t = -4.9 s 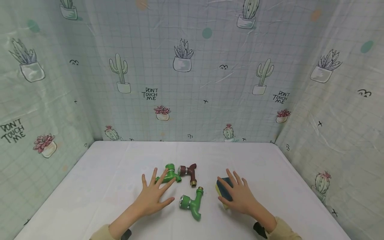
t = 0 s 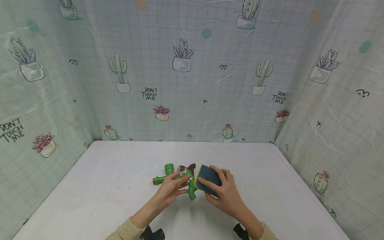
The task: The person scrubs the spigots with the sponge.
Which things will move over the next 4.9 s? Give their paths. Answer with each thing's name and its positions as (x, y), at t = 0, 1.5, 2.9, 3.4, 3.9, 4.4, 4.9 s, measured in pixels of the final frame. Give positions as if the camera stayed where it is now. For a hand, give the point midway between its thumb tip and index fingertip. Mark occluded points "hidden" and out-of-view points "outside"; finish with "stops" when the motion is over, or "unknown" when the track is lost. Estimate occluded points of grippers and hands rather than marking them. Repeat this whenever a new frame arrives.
blue and yellow sponge: (209, 181) (205, 183) (205, 178) (207, 174) (204, 187) (214, 177) (213, 169)
right hand: (201, 185) (199, 190) (200, 183) (201, 178) (197, 194) (208, 183) (206, 172)

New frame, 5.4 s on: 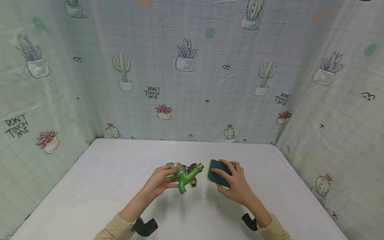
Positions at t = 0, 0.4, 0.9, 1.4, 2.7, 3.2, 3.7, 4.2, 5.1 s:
blue and yellow sponge: (219, 173) (212, 171) (217, 174) (214, 178) (207, 184) (201, 190) (205, 186) (213, 179) (215, 176)
left hand: (179, 167) (181, 169) (181, 169) (181, 172) (186, 169) (187, 170) (186, 171) (181, 171) (182, 172)
right hand: (213, 178) (206, 176) (212, 179) (208, 185) (203, 193) (199, 197) (202, 193) (207, 187) (205, 182)

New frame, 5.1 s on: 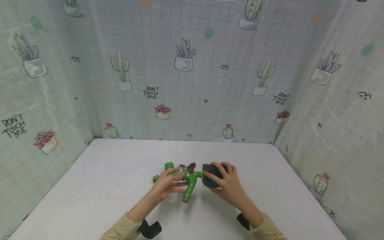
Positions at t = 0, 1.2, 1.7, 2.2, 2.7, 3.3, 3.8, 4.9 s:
blue and yellow sponge: (214, 175) (213, 176) (210, 173) (204, 184) (209, 181) (214, 173) (216, 177) (222, 178)
left hand: (181, 171) (183, 175) (184, 173) (181, 169) (180, 178) (185, 182) (183, 180) (187, 177)
right hand: (204, 182) (203, 181) (201, 177) (197, 191) (199, 187) (205, 177) (205, 183) (214, 183)

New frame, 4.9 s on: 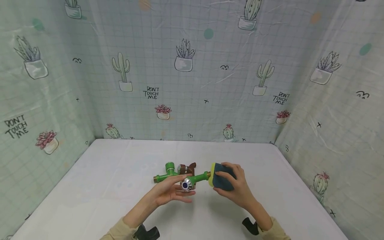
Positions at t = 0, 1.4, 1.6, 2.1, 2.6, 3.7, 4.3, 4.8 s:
green spigot: (192, 180) (188, 182) (185, 181) (188, 177) (186, 175) (187, 178) (187, 178) (193, 185)
blue and yellow sponge: (222, 177) (218, 175) (220, 178) (214, 185) (213, 180) (206, 179) (205, 187) (209, 182)
left hand: (187, 176) (183, 172) (181, 171) (185, 175) (183, 170) (185, 170) (181, 169) (191, 181)
right hand: (214, 183) (211, 182) (212, 183) (206, 191) (204, 186) (197, 187) (199, 197) (200, 190)

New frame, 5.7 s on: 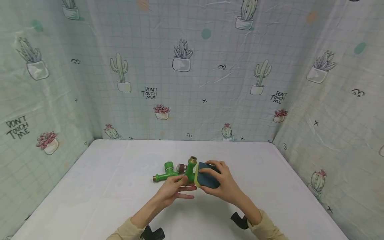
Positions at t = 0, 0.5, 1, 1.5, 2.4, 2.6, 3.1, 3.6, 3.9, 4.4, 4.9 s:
green spigot: (190, 173) (188, 179) (187, 180) (189, 183) (192, 186) (196, 188) (192, 189) (191, 189) (190, 187) (190, 185) (169, 181)
blue and yellow sponge: (207, 175) (208, 180) (209, 184) (209, 181) (215, 176) (213, 175) (214, 177) (206, 179) (212, 176) (212, 176) (226, 178)
left hand: (190, 179) (189, 181) (187, 178) (187, 182) (191, 182) (194, 185) (193, 189) (192, 188) (190, 186) (187, 182) (164, 181)
right hand: (198, 180) (199, 187) (200, 191) (200, 188) (208, 183) (206, 181) (207, 182) (200, 185) (205, 181) (205, 181) (219, 183)

